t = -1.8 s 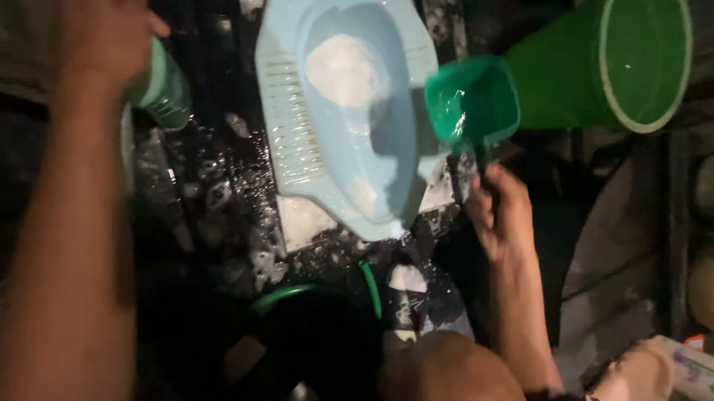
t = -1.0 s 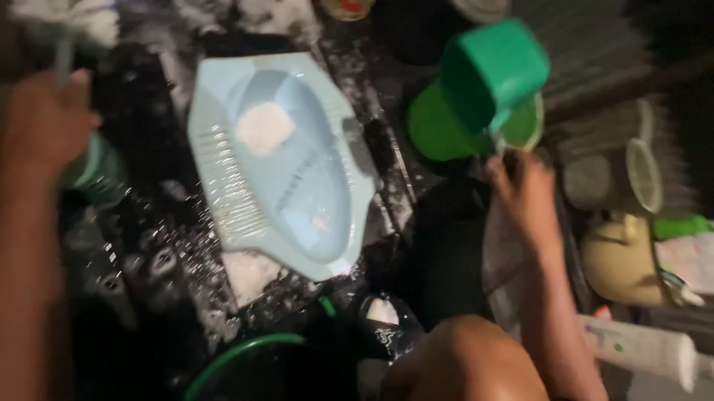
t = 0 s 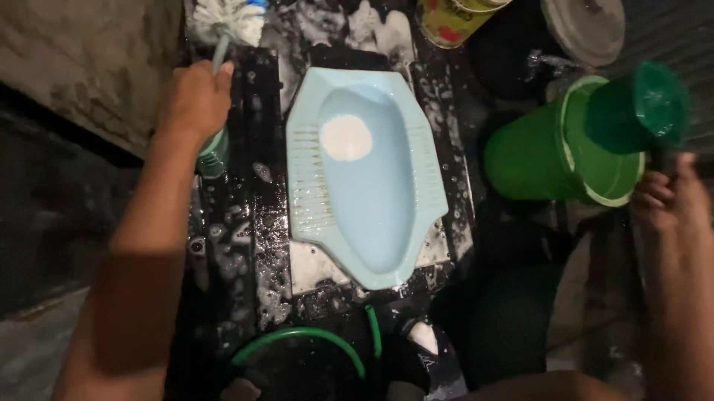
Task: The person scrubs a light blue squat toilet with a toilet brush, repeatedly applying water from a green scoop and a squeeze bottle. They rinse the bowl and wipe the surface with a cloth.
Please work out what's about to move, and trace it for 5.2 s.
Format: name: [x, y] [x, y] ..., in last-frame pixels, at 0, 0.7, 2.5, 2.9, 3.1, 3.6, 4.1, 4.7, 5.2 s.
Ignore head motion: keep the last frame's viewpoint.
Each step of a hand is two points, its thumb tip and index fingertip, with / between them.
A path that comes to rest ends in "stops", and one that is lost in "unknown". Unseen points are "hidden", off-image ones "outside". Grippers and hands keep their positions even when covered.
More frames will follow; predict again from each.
green water scoop: [638, 111] [488, 274] [416, 195] [397, 146] [392, 99] [457, 48] [497, 140] [655, 118] [560, 128]
blue and white toilet brush: [221, 53] hidden hidden [269, 68] [297, 79] [283, 123] [278, 126] [305, 139] [313, 117]
left hand: [226, 66]/[214, 80] [202, 78]/[203, 93] unknown
right hand: [690, 140]/[662, 175] [562, 334]/[583, 379] [474, 243]/[482, 259] [440, 193]/[444, 206] [428, 150]/[430, 159] [473, 92]/[479, 102] [526, 191]/[535, 178] [632, 150]/[634, 156] [691, 336]/[712, 341]

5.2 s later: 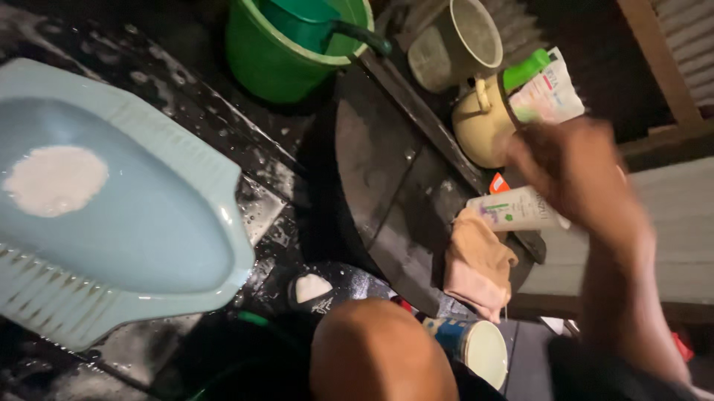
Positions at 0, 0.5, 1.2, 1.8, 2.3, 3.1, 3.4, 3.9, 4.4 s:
blue and white toilet brush: [70, 193] [47, 165] outside outside outside outside outside outside outside
peach cloth: [477, 265] [540, 288] [191, 143] [129, 289] [15, 180] [109, 265] [118, 275] outside [7, 175]
left hand: [119, 222]/[119, 230] [65, 172]/[80, 183] outside outside outside outside outside outside outside
right hand: [506, 155]/[523, 145] [559, 267]/[556, 251] [260, 119]/[238, 96] [152, 297]/[120, 300] [48, 226]/[3, 202] [106, 258]/[101, 241] [147, 293]/[105, 279] [42, 198]/outside [41, 202]/outside

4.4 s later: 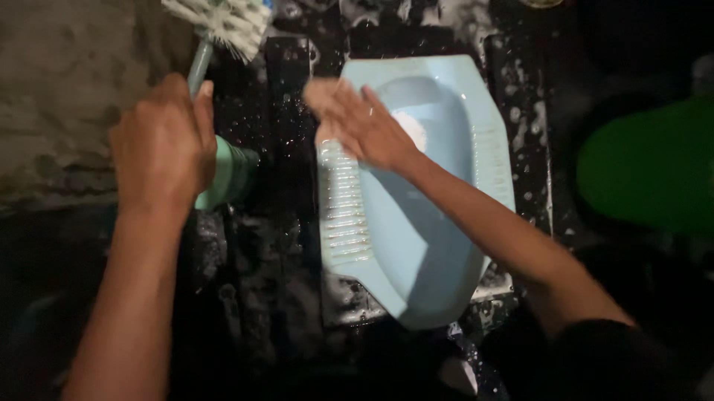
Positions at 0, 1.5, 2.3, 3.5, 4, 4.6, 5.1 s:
blue and white toilet brush: [200, 67] [203, 64] [192, 62] [174, 66] [185, 60] [178, 84] [171, 110]
peach cloth: [331, 108] [456, 56] [492, 120] [484, 252] [492, 212] [345, 295] [328, 271]
left hand: [205, 85]/[185, 107] [209, 95]/[186, 118] [202, 96]/[182, 121] [178, 108]/[163, 108] [176, 109]/[174, 117] [172, 123]/[168, 122] [173, 116]/[173, 119]
right hand: [335, 144]/[321, 112] [443, 77]/[455, 49] [473, 125]/[499, 101] [465, 257]/[496, 235] [477, 219]/[499, 191] [340, 320]/[341, 288] [332, 293]/[314, 259]

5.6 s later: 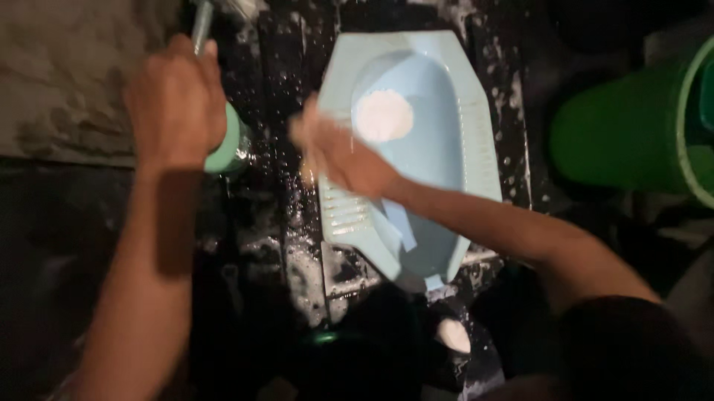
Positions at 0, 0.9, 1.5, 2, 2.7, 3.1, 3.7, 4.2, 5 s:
blue and white toilet brush: [203, 25] [192, 28] [196, 28] [196, 21] [174, 7] [336, 62] [279, 148] [289, 146] [297, 156]
peach cloth: [314, 139] [333, 201] [332, 212] [345, 29] [449, 48] [394, 52] [467, 85] [481, 180] [427, 298]
left hand: [212, 47]/[200, 69] [202, 40]/[187, 62] [200, 45]/[191, 64] [207, 43]/[192, 65] [192, 32]/[177, 57] [329, 83]/[319, 76] [293, 164]/[286, 165] [320, 192]/[301, 157] [348, 220]/[338, 198]
right hand: [323, 155]/[313, 120] [343, 216]/[329, 179] [333, 242]/[317, 208] [334, 45]/[348, 4] [439, 47]/[457, 18] [377, 70]/[381, 49] [460, 94]/[467, 63] [482, 202]/[473, 166] [435, 303]/[412, 291]

